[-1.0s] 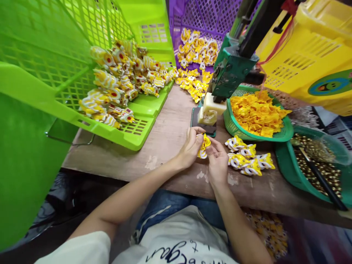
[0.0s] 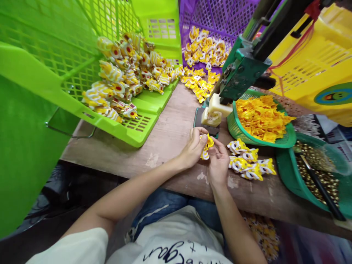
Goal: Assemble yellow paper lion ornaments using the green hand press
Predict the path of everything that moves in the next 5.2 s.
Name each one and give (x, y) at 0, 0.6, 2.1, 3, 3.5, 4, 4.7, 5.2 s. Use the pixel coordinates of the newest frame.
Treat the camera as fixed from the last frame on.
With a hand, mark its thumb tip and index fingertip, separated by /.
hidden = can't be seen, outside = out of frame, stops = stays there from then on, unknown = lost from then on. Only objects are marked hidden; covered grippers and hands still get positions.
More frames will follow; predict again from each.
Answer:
yellow and white lion ornament: (206, 149) (206, 148) (213, 120) (211, 123) stops
hand press lever with red knob: hidden hidden hidden hidden hidden (265, 114) (264, 107) (289, 25)
left hand: (208, 134)/(206, 135) (208, 136)/(207, 135) (210, 122)/(208, 126) (197, 112)/(200, 112) (200, 110)/(203, 105) stops
right hand: (210, 145)/(211, 138) (209, 146)/(210, 139) (216, 122)/(215, 118) (259, 103)/(252, 102) unknown

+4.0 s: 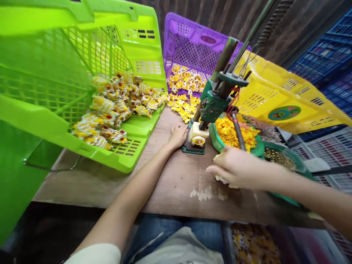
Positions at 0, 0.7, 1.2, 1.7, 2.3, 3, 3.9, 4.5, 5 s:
yellow and white lion ornament: (198, 141) (198, 141) (198, 141) (198, 141) (198, 155) (206, 163) (215, 168) stops
yellow and white lion ornament: (118, 136) (118, 136) (118, 136) (118, 136) (118, 136) (118, 136) (162, 150) (197, 161) (190, 167)
hand press lever with red knob: (238, 132) (236, 128) (239, 77) hidden hidden (227, 91) stops
left hand: (188, 131)/(190, 126) (187, 131)/(190, 126) (187, 130)/(189, 125) (187, 131)/(189, 125) (186, 130)/(189, 125) (176, 124)/(178, 119) unknown
right hand: (201, 166)/(217, 172) (232, 140)/(236, 151) (256, 19)/(236, 55) (215, 138)/(212, 137) (205, 159)/(204, 158) (209, 169)/(213, 160) (220, 174)/(218, 166) (201, 162)/(194, 157) (196, 164)/(188, 162)

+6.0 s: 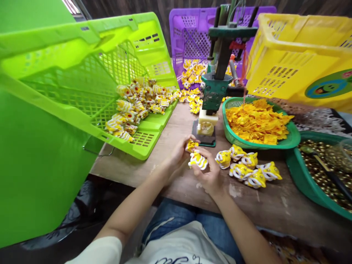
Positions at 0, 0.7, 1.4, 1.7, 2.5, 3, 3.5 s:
yellow and white lion ornament: (199, 161) (197, 157) (196, 159) (195, 153) stops
yellow lion head back piece: hidden hidden hidden hidden (260, 116) (207, 149) (205, 148)
left hand: (192, 136)/(195, 141) (189, 143)/(197, 144) (194, 146)/(198, 146) (192, 139)/(196, 138) (188, 135)/(198, 137) stops
right hand: (193, 165)/(195, 153) (194, 159)/(195, 149) (193, 160)/(192, 152) (195, 158)/(196, 145) (254, 116)/(255, 115) (211, 142)/(214, 140) (202, 157)/(205, 145)

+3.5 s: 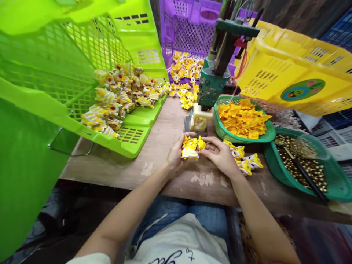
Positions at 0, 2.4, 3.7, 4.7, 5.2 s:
yellow and white lion ornament: (190, 150) (196, 154) (195, 153) (202, 148) (198, 145)
left hand: (186, 131)/(194, 135) (190, 140)/(193, 141) (190, 148)/(192, 143) (204, 146)/(204, 137) (199, 136)/(197, 135)
right hand: (199, 152)/(201, 140) (198, 146)/(199, 144) (198, 151)/(197, 149) (207, 145)/(204, 141) (209, 143)/(204, 142)

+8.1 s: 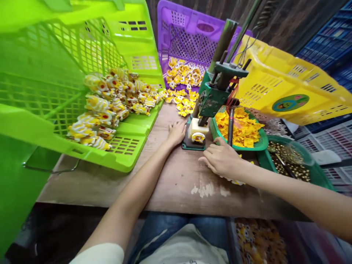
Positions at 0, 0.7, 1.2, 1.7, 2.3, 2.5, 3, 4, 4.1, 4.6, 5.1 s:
yellow and white lion ornament: (198, 137) (198, 137) (198, 137) (197, 135) (197, 142) (197, 151) (195, 156) (192, 158) (192, 161) (187, 162) (202, 164)
hand press lever with red knob: (230, 126) (234, 103) (237, 85) (227, 80) stops
left hand: (186, 125)/(188, 122) (186, 126)/(188, 121) (183, 124)/(185, 121) (194, 138)/(199, 134) (198, 148)/(196, 143) (198, 163)/(197, 156) (199, 164)/(199, 154) (191, 155)/(191, 152) (191, 154)/(193, 154) (186, 160)/(196, 159) (211, 175)/(208, 156)

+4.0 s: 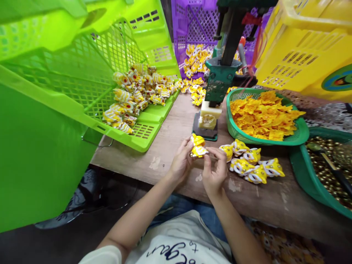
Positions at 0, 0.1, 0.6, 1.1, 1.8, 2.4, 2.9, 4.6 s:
yellow and white lion ornament: (198, 146) (198, 149) (195, 150) (211, 154) hidden hidden hidden hidden
bunch of yellow lion ornaments: (254, 163) (254, 163) (254, 163) (253, 161) (237, 154) (242, 158) (242, 158) hidden
left hand: (194, 142)/(197, 139) (195, 142)/(199, 142) (192, 147)/(201, 148) (218, 166)/(217, 146) (234, 170)/(247, 148) (245, 180)/(254, 164) (248, 180)/(250, 165) outside/(294, 261)
right hand: (207, 156)/(207, 150) (207, 156)/(206, 151) (214, 156)/(209, 151) (259, 175)/(277, 160) (246, 170)/(249, 144) (256, 181)/(262, 161) (249, 178)/(252, 153) unknown

